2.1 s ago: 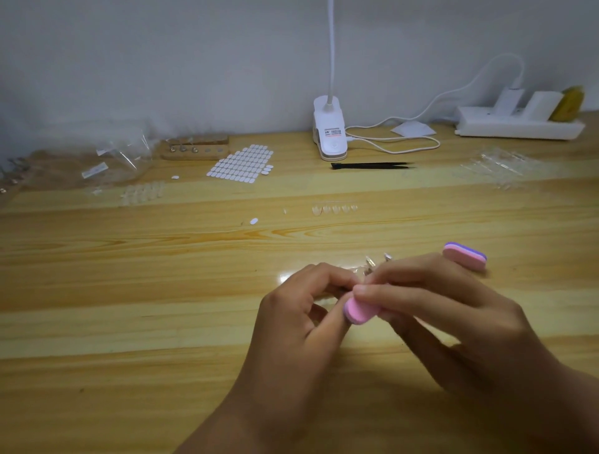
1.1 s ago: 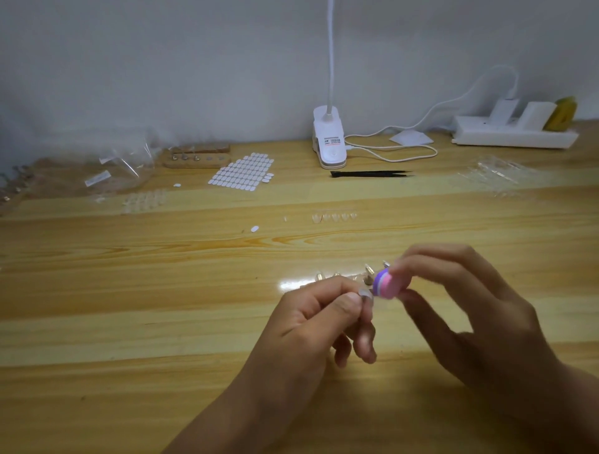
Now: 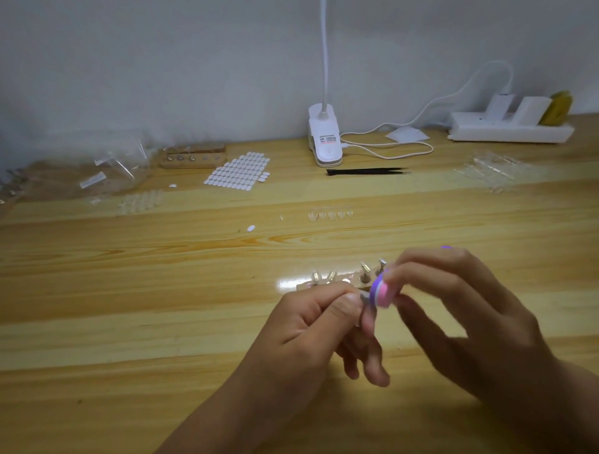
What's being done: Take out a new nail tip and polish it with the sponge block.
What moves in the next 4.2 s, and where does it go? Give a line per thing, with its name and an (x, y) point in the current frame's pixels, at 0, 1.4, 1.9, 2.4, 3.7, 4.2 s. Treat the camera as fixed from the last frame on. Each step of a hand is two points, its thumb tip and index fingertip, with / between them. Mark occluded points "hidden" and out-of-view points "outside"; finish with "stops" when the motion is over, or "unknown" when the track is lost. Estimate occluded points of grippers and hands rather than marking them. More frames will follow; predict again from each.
pink and purple sponge block: (382, 291) (376, 328) (382, 331) (391, 297) (375, 259) (367, 265)
clear nail tip on silver peg: (365, 297) hidden (368, 307) (368, 309) (339, 278) (347, 272)
left hand: (359, 294)/(375, 335) (374, 304)/(378, 354) (372, 305)/(371, 354) (369, 305)/(365, 346) (334, 288)/(331, 261) (338, 279)/(332, 274)
right hand: (399, 290)/(383, 276) (401, 308)/(380, 295) (403, 308)/(386, 287) (406, 295)/(390, 282) (339, 286)/(337, 269) (333, 290)/(337, 277)

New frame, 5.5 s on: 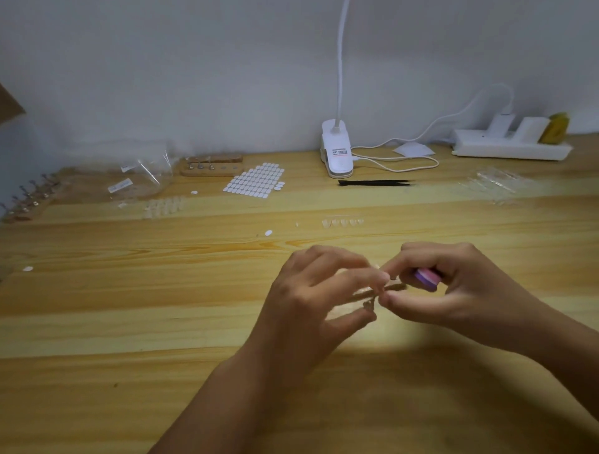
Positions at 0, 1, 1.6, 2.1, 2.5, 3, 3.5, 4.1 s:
pink and purple sponge block: (426, 278) (387, 294) (378, 300) (389, 292) (395, 282) (397, 281) (395, 284) (420, 250)
clear nail tip on metal peg: (373, 296) (382, 306) (384, 313) (384, 301) (384, 291) (389, 294) (387, 294) (370, 273)
left hand: (373, 304)/(378, 267) (392, 320)/(390, 285) (393, 322)/(391, 288) (403, 313)/(399, 267) (399, 314)/(394, 267) (400, 315)/(395, 262) (400, 313)/(396, 262) (380, 292)/(374, 258)
right hand: (373, 307)/(372, 295) (398, 290)/(382, 276) (397, 297)/(378, 283) (402, 293)/(395, 273) (402, 286)/(400, 267) (405, 283)/(401, 266) (406, 283)/(396, 267) (446, 263)/(437, 236)

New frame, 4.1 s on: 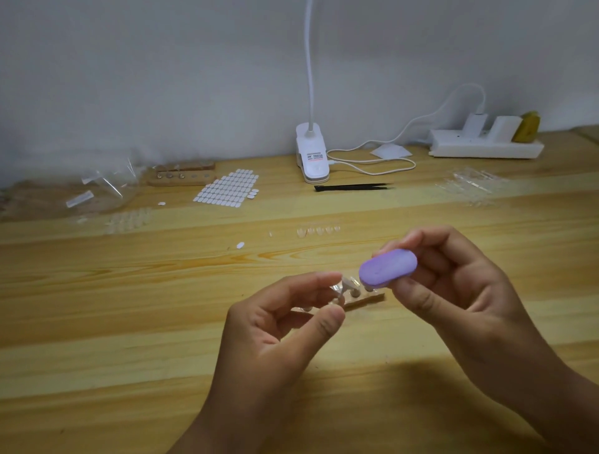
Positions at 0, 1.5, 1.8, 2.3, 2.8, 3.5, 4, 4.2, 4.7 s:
pink and purple sponge block: (387, 268) (362, 306) (359, 311) (374, 285) (365, 306) (373, 292) (368, 313) (355, 341) (380, 284)
clear nail tip on metal peg: (337, 293) (343, 308) (344, 308) (347, 307) (348, 314) (339, 308) (342, 312) (344, 314) (301, 271)
left hand: (349, 314)/(342, 276) (358, 319)/(363, 307) (357, 317)/(359, 304) (353, 323)/(366, 309) (359, 323)/(368, 309) (337, 317)/(351, 330) (346, 314)/(353, 344) (339, 313)/(358, 344) (307, 276)/(315, 277)
right hand: (413, 284)/(406, 251) (375, 304)/(367, 278) (375, 303)/(365, 278) (393, 287)/(387, 253) (388, 302)/(376, 272) (389, 298)/(381, 264) (386, 306)/(373, 285) (379, 320)/(360, 298) (364, 293)/(354, 289)

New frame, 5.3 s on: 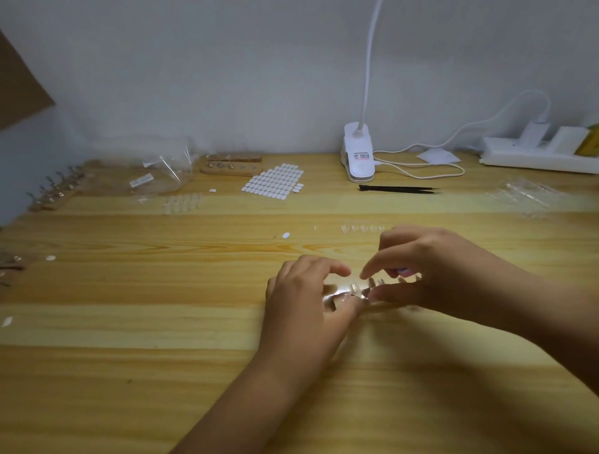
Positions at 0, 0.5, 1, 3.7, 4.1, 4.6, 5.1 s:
pink and purple sponge block: (404, 271) (416, 272) (429, 295) (438, 319) (451, 303) (442, 308) (428, 323)
clear nail tip on metal peg: (354, 290) (354, 288) (405, 295) (423, 306) (427, 306) (417, 310) (412, 303)
left hand: (365, 293)/(358, 270) (357, 298)/(358, 294) (411, 311)/(412, 293) (421, 314)/(427, 315) (420, 314)/(428, 315) (416, 315)/(424, 326) (407, 298)/(429, 327)
right hand: (362, 296)/(353, 278) (389, 287)/(374, 277) (425, 316)/(424, 255) (415, 309)/(423, 290) (436, 319)/(454, 295) (435, 320)/(448, 287) (422, 332)/(426, 306)

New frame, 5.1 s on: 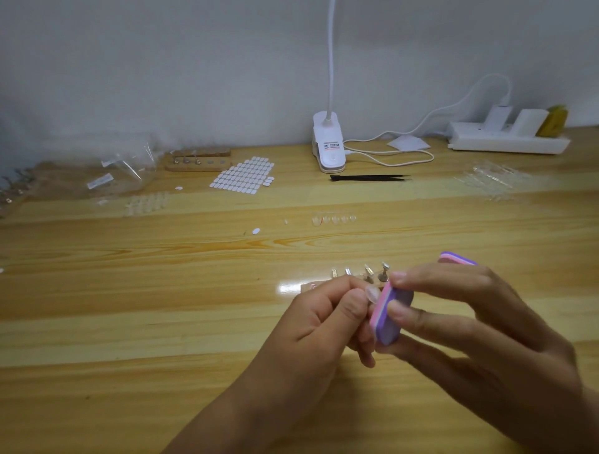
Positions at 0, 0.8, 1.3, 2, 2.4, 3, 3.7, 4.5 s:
pink and purple sponge block: (391, 313) (390, 310) (410, 272) (395, 296) (400, 296) (406, 287) (411, 263) hidden
clear nail tip on metal peg: (373, 294) (375, 298) (373, 297) (374, 295) (378, 299) (377, 297) (345, 269) (300, 271)
left hand: (371, 289)/(391, 317) (374, 293)/(392, 323) (363, 292)/(379, 327) (381, 307)/(383, 297) (379, 309)/(388, 310) (368, 294)/(389, 316) (337, 267)/(353, 291) (303, 257)/(322, 270)
right hand: (387, 322)/(389, 295) (390, 322)/(400, 294) (408, 290)/(416, 264) (391, 312)/(400, 289) (399, 313)/(401, 289) (402, 302)/(410, 278) (408, 276)/(411, 263) (309, 276)/(299, 266)

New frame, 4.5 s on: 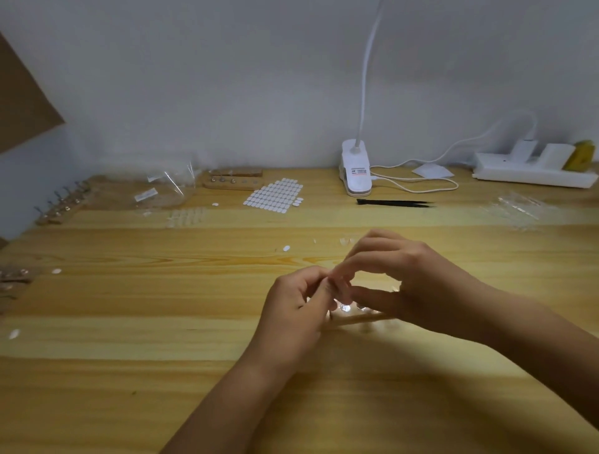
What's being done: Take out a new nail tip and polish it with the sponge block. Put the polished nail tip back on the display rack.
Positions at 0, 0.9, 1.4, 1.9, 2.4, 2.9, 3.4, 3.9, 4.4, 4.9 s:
clear nail tip on metal peg: (332, 288) (344, 295) hidden hidden hidden hidden hidden hidden hidden hidden
wooden nail display rack: (358, 314) (373, 307) outside outside hidden hidden hidden hidden hidden hidden
wooden nail display rack with five pegs: hidden hidden hidden hidden hidden (10, 274) (10, 274) (24, 261) (310, 271) (347, 316)
left hand: (335, 275)/(353, 289) (343, 304)/(346, 297) (597, 253)/(598, 234) outside outside (295, 201)/(302, 202) (65, 300)/(72, 299) (50, 289)/(58, 298) (265, 294)/(262, 251) (294, 267)/(310, 266)
right hand: (342, 294)/(332, 284) (385, 311)/(382, 296) outside outside outside (387, 158)/(377, 162) (43, 273)/(42, 257) (53, 264)/(61, 256) (355, 289)/(333, 265) (381, 254)/(375, 252)

